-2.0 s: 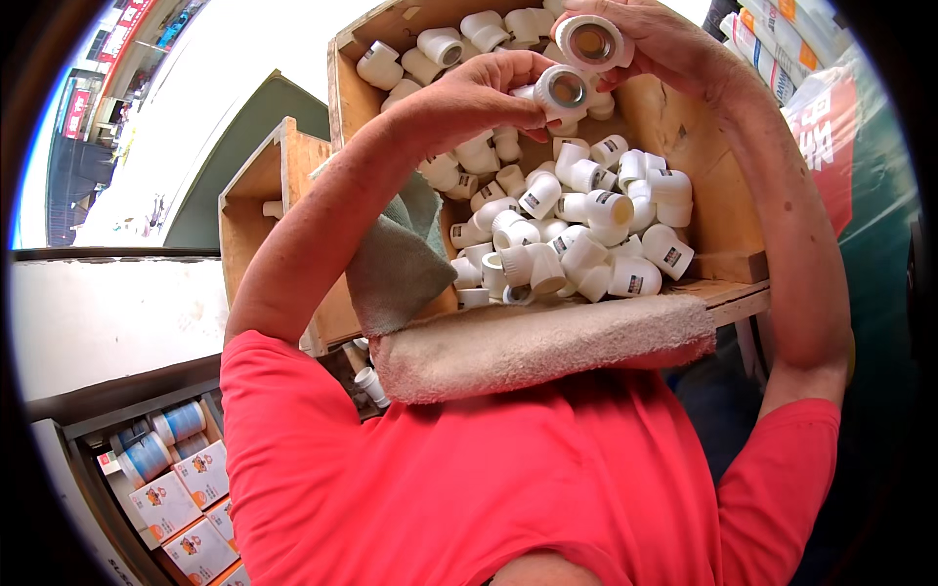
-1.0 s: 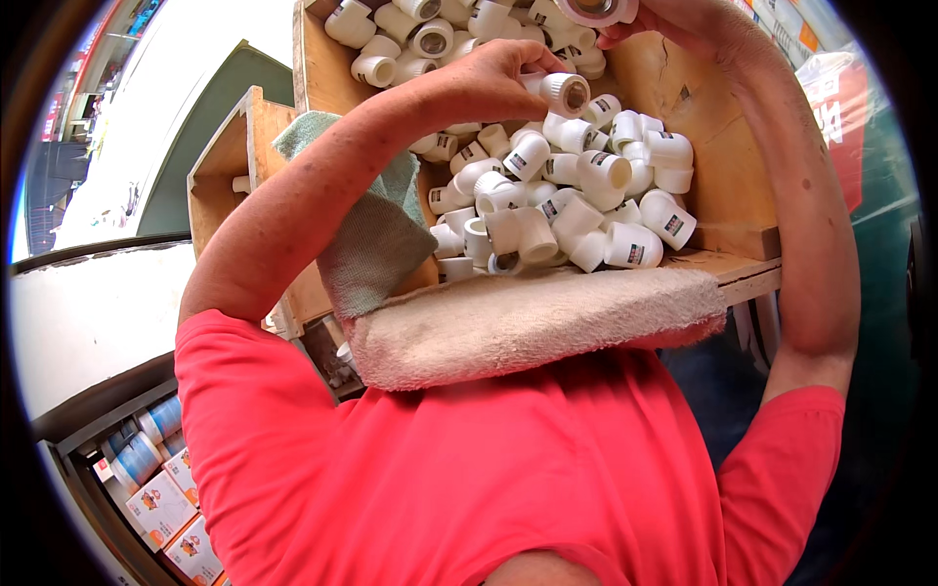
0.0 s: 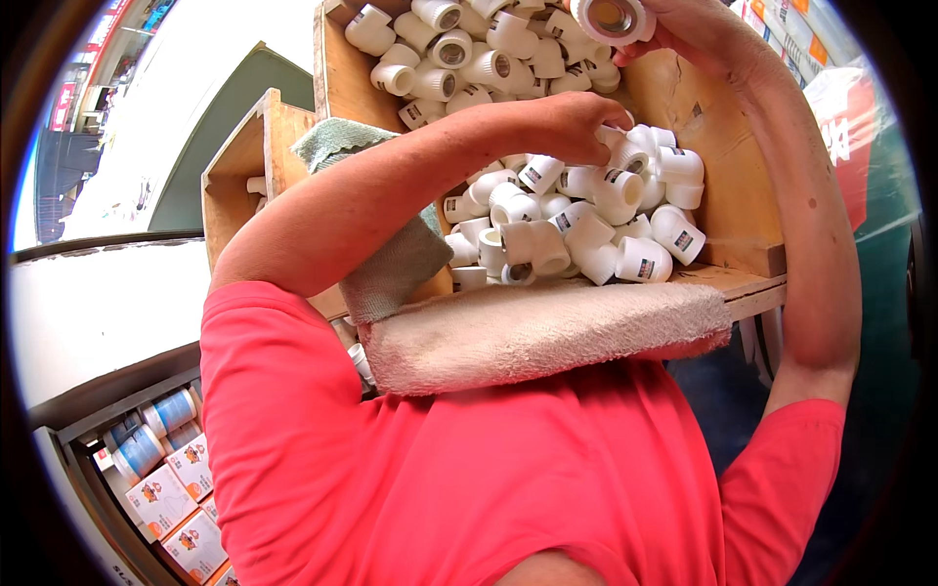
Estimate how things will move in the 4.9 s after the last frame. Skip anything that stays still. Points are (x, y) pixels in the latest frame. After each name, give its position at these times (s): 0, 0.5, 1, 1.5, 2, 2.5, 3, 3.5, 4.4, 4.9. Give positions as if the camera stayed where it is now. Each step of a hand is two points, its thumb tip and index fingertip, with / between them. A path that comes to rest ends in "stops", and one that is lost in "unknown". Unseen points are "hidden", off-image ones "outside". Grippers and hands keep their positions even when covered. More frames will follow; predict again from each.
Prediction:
white pipe elbow with metal insert: (627, 151) (626, 143) (603, 138) stops
white pipe elbow with metal insert: (369, 29) (369, 29) (376, 41) outside (543, 6) (552, 24) (567, 135) (551, 194) stops
white pipe elbow with metal insert: (394, 69) (394, 69) (394, 69) (394, 69) hidden hidden hidden hidden hidden (404, 29)
left hand: (599, 161)/(626, 131) (612, 141)/(620, 127) (374, 9)/outside outside outside outside/(550, 2) (564, 113)/(579, 105) (557, 176)/(575, 167) (400, 95)/(402, 48) (400, 45)/(395, 13)

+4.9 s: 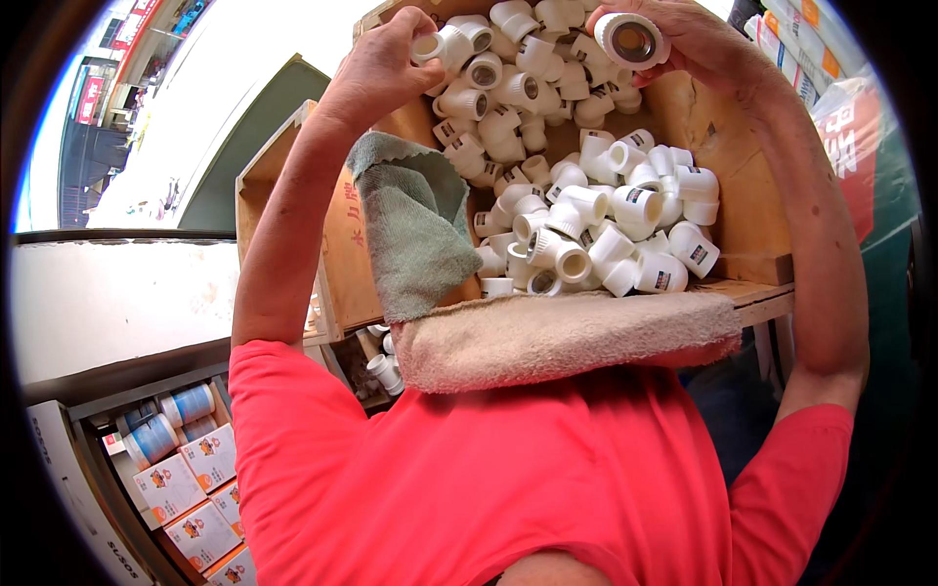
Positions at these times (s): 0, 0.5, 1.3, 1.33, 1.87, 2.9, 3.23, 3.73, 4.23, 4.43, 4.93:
white pipe elbow with metal insert: (438, 50) (578, 88) (705, 196) (708, 197) (714, 214) stops
white pipe elbow with metal insert: (471, 32) (471, 32) (471, 32) (471, 32) (471, 32) (472, 40) (478, 25) (579, 81) (611, 201) (605, 248) (575, 289)
left hand: (434, 65)/(429, 34) (541, 113)/(562, 65) (689, 207)/(705, 172) (691, 208)/(712, 177) (695, 218)/(725, 187) (461, 48)/(481, 21) (476, 45)/(480, 12) (571, 112)/(586, 60) (585, 218)/(625, 179) (580, 260)/(620, 232) (529, 280)/(588, 264)
right hand: outside/(600, 32) (597, 2)/(596, 31) outside/(585, 18) outside/(585, 18) outside/(592, 26) outside/(598, 35) outside/(594, 33) (598, 9)/(593, 43) outside/(590, 20) outside/(591, 22) outside/(598, 28)

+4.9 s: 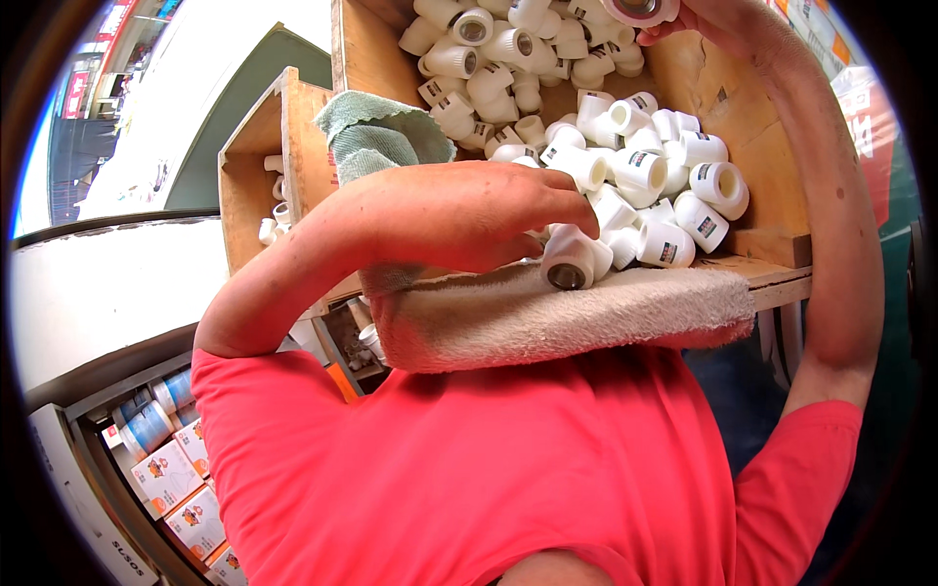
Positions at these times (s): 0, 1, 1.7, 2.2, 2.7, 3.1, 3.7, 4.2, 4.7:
white pipe elbow with metal insert: hidden outside outside (584, 37) (610, 115) (612, 199) (601, 202) stops
left hand: (522, 248)/(587, 232) outside outside (571, 73)/(591, 18) (583, 142)/(625, 93) (580, 189)/(641, 175) (583, 168)/(626, 148) (455, 18)/(459, 6) (469, 27)/(464, 5)

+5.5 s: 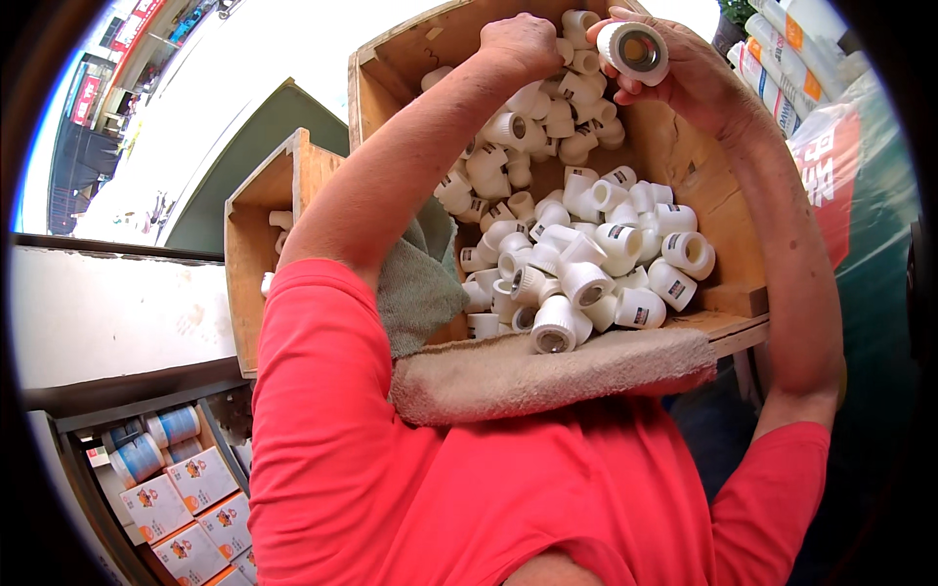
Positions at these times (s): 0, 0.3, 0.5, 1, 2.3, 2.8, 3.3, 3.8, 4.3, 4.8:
white pipe fitting with metal insert: (633, 51) (631, 51) (632, 50) (627, 53) (626, 77) (651, 41) (687, 16) (680, 21) (669, 23) (627, 72)
white pipe elbow with metal insert: (561, 51) (561, 57) (554, 60) (564, 93) (661, 284) (657, 268) (646, 265) stops
white pipe elbow with metal insert: (579, 26) (579, 26) (579, 26) (579, 26) (579, 26) (579, 26) (579, 26) (591, 26) (579, 48) (583, 108)
left hand: (560, 60)/(541, 47) (559, 60)/(538, 46) (554, 61)/(542, 42) (531, 73)/(566, 67) (663, 278)/(677, 267) (656, 259)/(676, 252) (609, 91)/(610, 82) (598, 29)/(577, 22) (568, 27)/(562, 42) (561, 79)/(577, 105)
right hand: (630, 16)/(592, 33) (614, 6)/(585, 27) (614, 5)/(586, 26) (610, 4)/(584, 36) (596, 17)/(582, 47) (628, 3)/(597, 21) (676, 9)/(650, 1) (669, 6)/(639, 3) (662, 3)/(629, 5) (605, 22)/(585, 52)

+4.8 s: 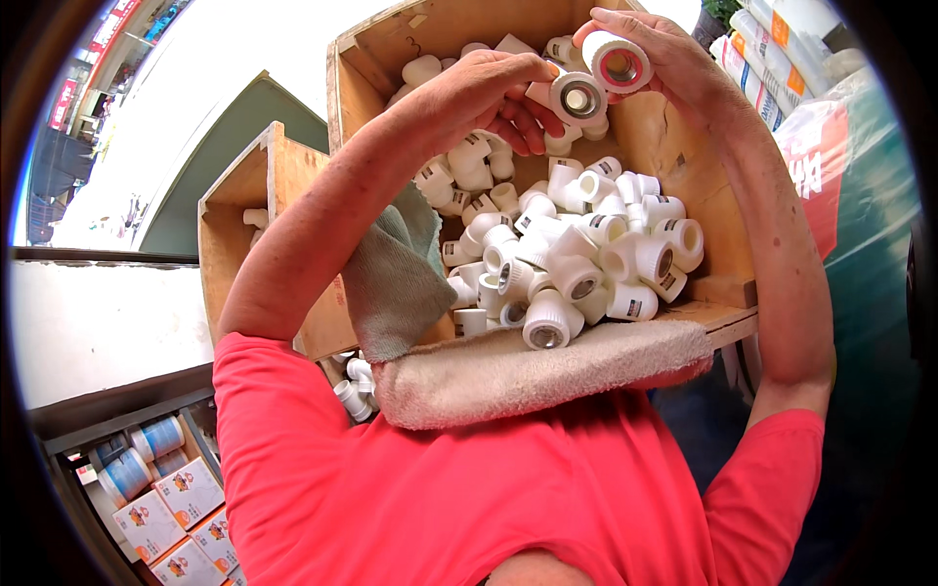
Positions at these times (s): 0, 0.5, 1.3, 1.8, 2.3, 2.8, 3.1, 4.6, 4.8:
white pipe fitting with metal insert: (617, 63) (601, 79) hidden hidden hidden (623, 77) (618, 72) hidden hidden
white pipe elbow with metal insert: (576, 98) (571, 129) (497, 238) (473, 245) (460, 252) stops
white pipe elbow with metal insert: (457, 100) (457, 100) (457, 100) (457, 100) (457, 100) (457, 100) (459, 101) (655, 221) (690, 271)
left hand: (552, 68)/(566, 95) (558, 92)/(566, 129) (504, 218)/(511, 211) (447, 242)/(464, 218) (445, 235)/(461, 218) (449, 96)/(449, 84) (442, 92)/(463, 83) (660, 233)/(638, 195) (692, 274)/(666, 228)
right hand: (598, 13)/(574, 42) (581, 26)/(570, 56) (591, 8)/(576, 37) (597, 9)/(579, 34) (593, 10)/(578, 42) (588, 15)/(575, 47) (590, 16)/(575, 48) (578, 8)/(575, 51) (582, 10)/(583, 53)

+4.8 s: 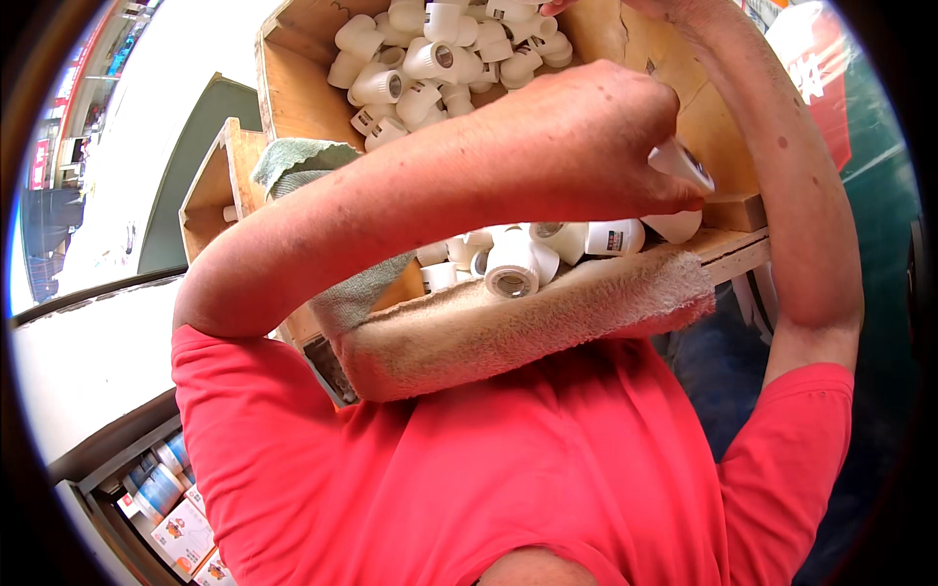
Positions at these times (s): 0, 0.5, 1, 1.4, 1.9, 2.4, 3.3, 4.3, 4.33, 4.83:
white pipe fitting with metal insert: hidden outside outside outside outside outside (552, 9) outside outside (565, 5)
white pipe elbow with metal insert: (358, 35) (358, 35) (368, 43) (365, 26) (459, 47) (499, 63) (417, 241) stops
white pipe elbow with metal insert: (378, 85) (378, 85) (378, 85) (378, 85) (378, 85) (378, 85) (378, 85) (381, 77) (381, 79) (418, 153)
left hand: (679, 194)/(641, 143) (576, 115)/(571, 84) (347, 52)/(377, 20) (364, 49)/(386, 12) (455, 88)/(483, 29) (488, 106)/(521, 47) (393, 242)/(439, 232) (366, 103)/(389, 63) (367, 105)/(390, 64) (404, 186)/(439, 131)

